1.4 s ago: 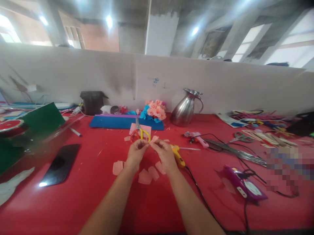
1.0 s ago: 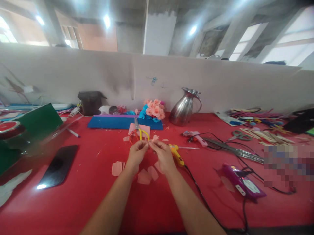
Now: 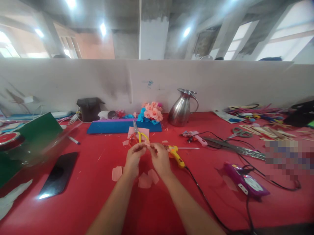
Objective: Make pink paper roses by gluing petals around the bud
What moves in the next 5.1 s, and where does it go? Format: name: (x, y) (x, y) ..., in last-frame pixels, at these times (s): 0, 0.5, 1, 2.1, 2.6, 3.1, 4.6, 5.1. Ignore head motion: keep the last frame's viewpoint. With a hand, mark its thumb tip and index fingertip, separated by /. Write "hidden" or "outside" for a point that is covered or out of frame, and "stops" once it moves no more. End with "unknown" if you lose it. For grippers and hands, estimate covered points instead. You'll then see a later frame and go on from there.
left hand: (147, 148)/(147, 144) (145, 145)/(146, 145) (142, 144)/(143, 147) (146, 146)/(148, 146) (146, 145)/(148, 149) (148, 146)/(149, 151) (147, 146)/(147, 150) (151, 148)/(150, 148)
right hand: (150, 146)/(148, 147) (149, 148)/(146, 148) (146, 150)/(144, 150) (146, 146)/(145, 148) (153, 141)/(151, 147) (153, 144)/(152, 146) (158, 141)/(156, 144) (149, 147)/(151, 146)

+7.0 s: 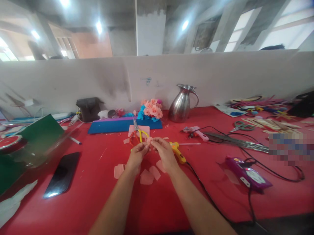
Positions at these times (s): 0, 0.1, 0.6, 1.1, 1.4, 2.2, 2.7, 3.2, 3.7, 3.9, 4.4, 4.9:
pink paper rose bud: (149, 141) (149, 141) (149, 141) (150, 142) (150, 142) (149, 141) (150, 140) (149, 141) (150, 140) (150, 141) (149, 140) (136, 139)
pink paper petal: hidden hidden hidden hidden hidden hidden hidden hidden (146, 170) (148, 170) (155, 146) (147, 162)
left hand: (150, 146)/(150, 147) (150, 146)/(150, 147) (149, 145)/(150, 146) (150, 146)/(151, 147) (150, 146)/(151, 148) (149, 145)/(148, 148) (149, 145)/(149, 148) (149, 145)/(149, 148) (148, 145)/(149, 147) (149, 145)/(149, 148) (150, 144)/(150, 146) (143, 145)/(144, 146)
right hand: (152, 141)/(151, 143) (152, 141)/(151, 143) (152, 141)/(152, 144) (154, 140)/(153, 143) (155, 140)/(153, 143) (161, 152)/(160, 154) (159, 176)/(157, 177) (152, 179)/(149, 179) (156, 175)/(152, 178) (158, 173)/(154, 178) (156, 145)/(155, 147) (152, 163)/(148, 164)

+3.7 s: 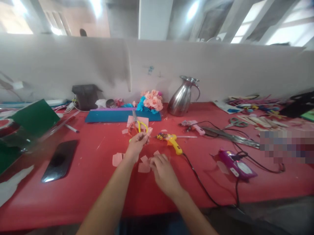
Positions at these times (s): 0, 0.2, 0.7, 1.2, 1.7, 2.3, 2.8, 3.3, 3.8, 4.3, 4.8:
pink paper rose bud: (150, 131) (150, 132) (150, 131) (136, 130) (142, 132) (145, 135) (146, 135) (135, 130) (139, 133) (141, 132) (142, 131)
pink paper petal: (145, 159) (146, 159) (154, 138) (145, 152) (141, 161) stops
stack of pink paper petals: (151, 161) (151, 161) (151, 161) (151, 161) (151, 161) (158, 156) (158, 156) (153, 163) stops
pink paper petal: hidden hidden hidden hidden hidden (155, 149) (153, 148) (149, 144) (148, 144) (146, 146) (146, 146)
left hand: (148, 136)/(149, 138) (149, 136)/(149, 139) (150, 135)/(149, 137) (143, 136)/(143, 137) (147, 141)/(147, 142) (154, 143)/(152, 148) (156, 147)/(153, 149) (148, 138)/(146, 139) (144, 143)/(145, 142) (142, 145)/(142, 143) (142, 145)/(142, 143)
right hand: (154, 164)/(150, 167) (156, 163)/(152, 167) (156, 136)/(155, 139) (151, 153)/(147, 154) (157, 165)/(153, 167) (163, 156)/(161, 159) (163, 156)/(161, 159) (165, 155)/(163, 156) (174, 144)/(174, 141) (165, 139)/(166, 136) (165, 148)/(164, 142)

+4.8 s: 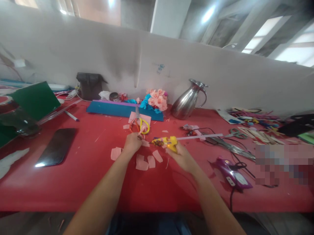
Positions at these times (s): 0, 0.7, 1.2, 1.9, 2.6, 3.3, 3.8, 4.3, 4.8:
pink paper rose bud: (144, 129) (144, 131) (145, 131) (145, 130) (151, 132) (149, 130) stops
pink paper petal: (146, 144) (146, 143) (146, 144) (146, 142) (149, 143) (152, 144) (152, 145) (162, 133) (160, 132)
yellow hot glue gun: (170, 143) (166, 143) (166, 141) (175, 133) (185, 138) stops
left hand: (142, 142)/(142, 140) (145, 144)/(143, 140) (145, 144)/(144, 140) (143, 142)/(144, 141) (149, 142)/(149, 139) (149, 140)/(149, 138) (149, 140)/(149, 138) (150, 134)/(152, 136) (150, 132)/(151, 137)
right hand: (166, 148)/(166, 142) (163, 148)/(163, 144) (163, 146)/(163, 141) (171, 134)/(173, 136) (155, 141)/(151, 136) (155, 142)/(151, 140) (155, 143)/(151, 142) (166, 130)/(164, 131) (163, 131)/(162, 131)

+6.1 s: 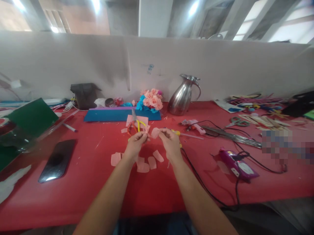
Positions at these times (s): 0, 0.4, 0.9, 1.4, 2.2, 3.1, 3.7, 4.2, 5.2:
right hand: (158, 130)/(158, 131) (158, 131)/(157, 131) (158, 131)/(157, 131) (159, 130)/(159, 131) (160, 130)/(159, 131) (158, 130)/(157, 132) (157, 131)/(156, 132) (156, 133)/(154, 135) (152, 138)/(151, 135)

